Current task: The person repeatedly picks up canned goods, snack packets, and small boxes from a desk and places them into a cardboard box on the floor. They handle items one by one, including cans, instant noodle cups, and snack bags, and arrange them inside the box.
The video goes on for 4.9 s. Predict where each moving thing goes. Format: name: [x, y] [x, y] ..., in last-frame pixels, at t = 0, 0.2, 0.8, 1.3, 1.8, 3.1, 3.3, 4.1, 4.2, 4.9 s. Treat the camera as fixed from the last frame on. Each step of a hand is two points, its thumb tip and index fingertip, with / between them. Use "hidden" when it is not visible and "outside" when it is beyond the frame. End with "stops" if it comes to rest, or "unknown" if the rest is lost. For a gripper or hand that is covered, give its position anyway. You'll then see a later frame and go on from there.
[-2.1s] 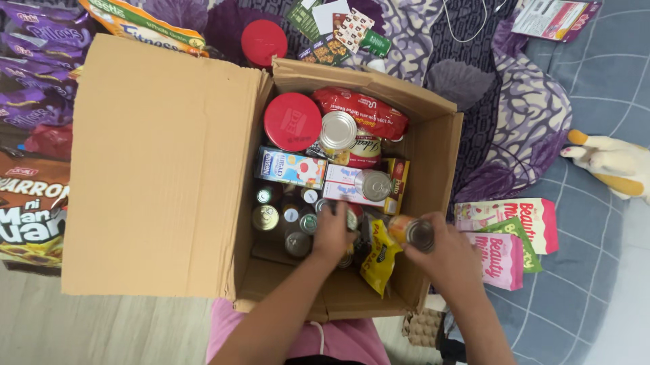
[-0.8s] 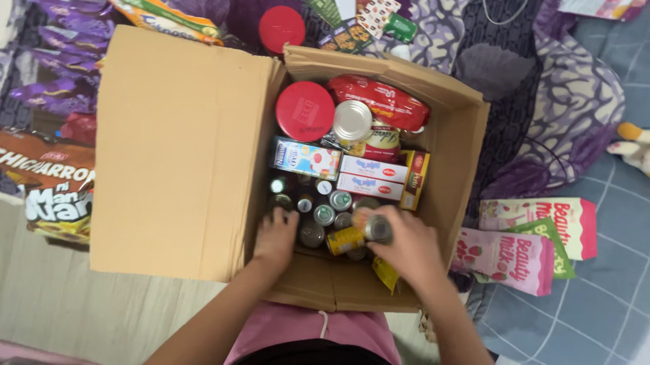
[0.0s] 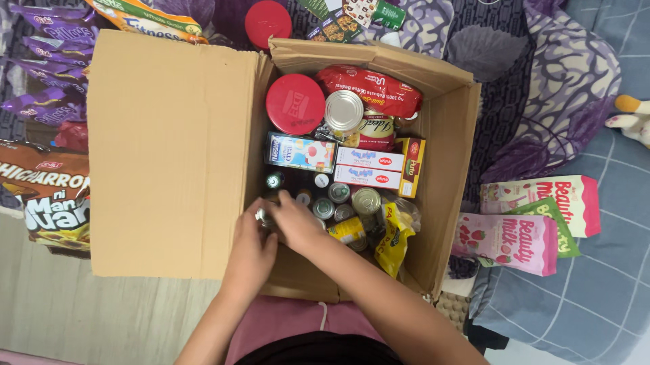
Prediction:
small orange-label can: [266, 217] [263, 212] [255, 198] stops
slim yellow can: [347, 231] [347, 231] [339, 244] hidden hidden [254, 263] [251, 262] [253, 270] [251, 270] [268, 266]
left hand: [271, 237]/[256, 200] [264, 240]/[252, 206] [259, 255]/[260, 231] [295, 261]/[288, 232] [290, 223]/[291, 215] [257, 297]/[253, 251] [256, 297]/[250, 251] [257, 295]/[252, 253] [256, 296]/[251, 252] [268, 304]/[265, 254]
right hand: [274, 224]/[264, 206] [276, 218]/[262, 189] [353, 245]/[342, 221] [312, 274]/[308, 238] [312, 239]/[300, 224] [316, 236]/[301, 225] [313, 234]/[297, 225] [333, 214]/[331, 167] [330, 217]/[330, 181] [305, 226]/[294, 211]

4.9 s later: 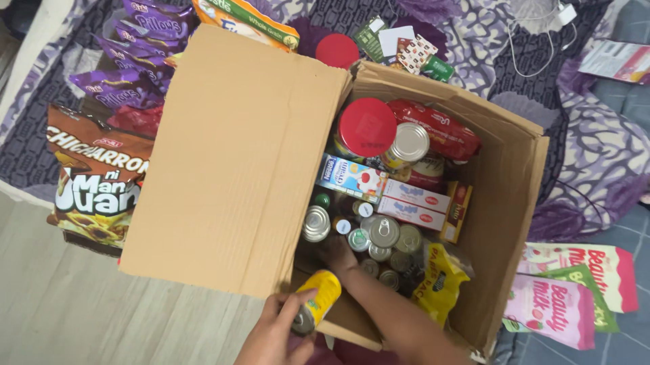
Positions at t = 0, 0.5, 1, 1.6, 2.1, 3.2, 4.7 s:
slim yellow can: [315, 300] [372, 272] [379, 256] [346, 260] stops
left hand: [307, 342]/[312, 287] [370, 284]/[362, 255] [383, 274]/[374, 237] [264, 320]/[261, 287] outside outside outside
right hand: [326, 265]/[316, 247] [383, 291]/[399, 252] [384, 279]/[402, 242] [366, 252]/[361, 231] [329, 260]/[321, 239] outside outside

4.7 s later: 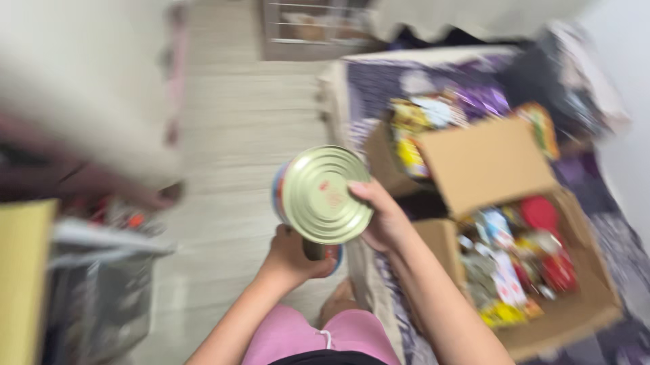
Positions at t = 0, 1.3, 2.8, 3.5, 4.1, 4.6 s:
large orange and blue can: [323, 195] [546, 282] [514, 266] [503, 264] [493, 269] [423, 231]
large orange and blue can: [321, 255] [421, 233] [394, 241] [393, 241] [395, 243] hidden
left hand: [331, 266]/[313, 227] [411, 257]/[419, 232] [386, 240]/[379, 227] [388, 241]/[376, 236] [395, 246]/[380, 243] [431, 217]/[423, 234]
right hand: [358, 190]/[333, 176] [571, 293]/[563, 282] [532, 271]/[528, 265] [519, 269]/[518, 266] [505, 272]/[508, 267] [445, 230]/[439, 230]

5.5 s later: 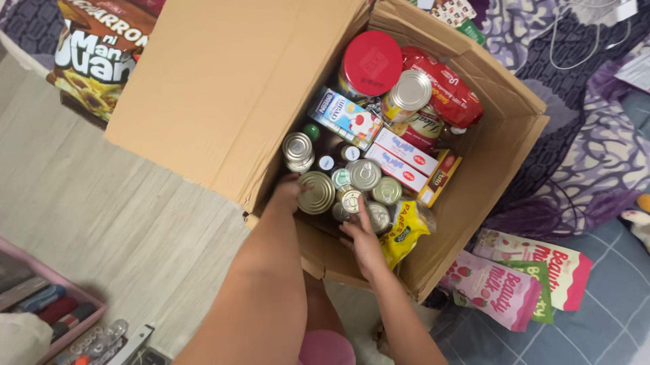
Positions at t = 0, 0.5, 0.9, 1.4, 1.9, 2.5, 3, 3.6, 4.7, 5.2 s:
large orange and blue can: [315, 193] [321, 190] [320, 191] hidden hidden hidden hidden hidden hidden [337, 204]
large orange and blue can: hidden hidden hidden hidden outside outside outside outside outside [448, 215]
left hand: [310, 186]/[303, 177] [321, 194]/[300, 178] [330, 196]/[324, 188] [172, 354]/[169, 330] outside outside outside outside outside [174, 342]/[223, 313]
right hand: [349, 226]/[362, 200] [354, 225]/[364, 199] [343, 221]/[343, 196] [291, 175]/[291, 183] [183, 335]/[171, 323] outside outside outside [279, 346]/[256, 347] [495, 212]/[456, 195]

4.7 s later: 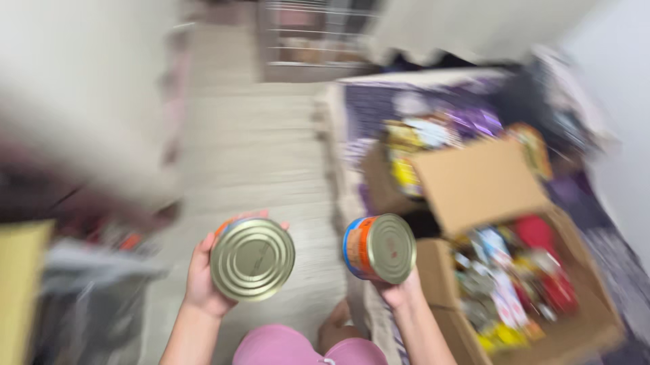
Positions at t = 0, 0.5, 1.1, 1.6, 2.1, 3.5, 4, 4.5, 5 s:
large orange and blue can: hidden [391, 264] [391, 264] [390, 267] [432, 244] [484, 273] stops
large orange and blue can: [380, 248] [490, 294] [475, 298] [481, 309] stops
large orange and blue can: [252, 259] [399, 212] [433, 177] [383, 191] [406, 183] [453, 191] [448, 207] [429, 247] [415, 257]
left hand: [210, 233]/[260, 216] [369, 189]/[387, 203] [415, 164]/[416, 173] [376, 175]/[373, 180] [399, 171]/[393, 173] [454, 200]/[446, 177] [447, 216]/[443, 188] [428, 263]/[430, 241] [414, 276]/[417, 254]
right hand: [400, 239]/[382, 234] [529, 303]/[506, 283] [506, 290]/[516, 292] [394, 268]/[382, 253] [438, 262]/[450, 230] [452, 260]/[460, 255] [389, 243]/[389, 237] [459, 312]/[487, 317] [450, 321]/[476, 322]

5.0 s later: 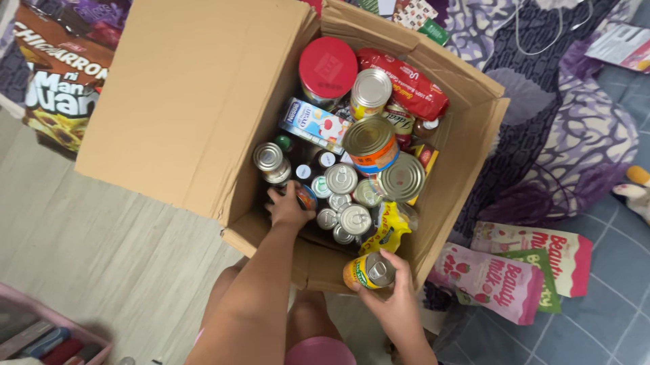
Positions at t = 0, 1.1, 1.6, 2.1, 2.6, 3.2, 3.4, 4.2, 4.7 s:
large orange and blue can: [372, 145] [372, 145] [365, 145] [334, 198] [259, 220] [260, 216] [246, 221] hidden hidden
large orange and blue can: [400, 177] [400, 177] [400, 177] [400, 177] [400, 177] [400, 177] [400, 177] [280, 206] [300, 197]
yellow pineapple juice can: [369, 272] [364, 248] [231, 251] [193, 279] [165, 291] [170, 294] [167, 297] [166, 272] [178, 283]
left hand: [314, 218]/[298, 189] [338, 246]/[344, 204] [245, 245]/[236, 221] [202, 269]/[198, 246] [173, 282]/[167, 257] [182, 286]/[172, 267] [179, 284]/[167, 261] [176, 266]/[167, 241] [190, 278]/[175, 255]
right hand: [357, 286]/[383, 252] [351, 266]/[381, 224] [354, 168]/[372, 124] [331, 226]/[359, 182] [281, 241]/[281, 183] [297, 237]/[288, 189] [329, 197]/[330, 172] [281, 232]/[253, 199] [239, 199]/[226, 184]

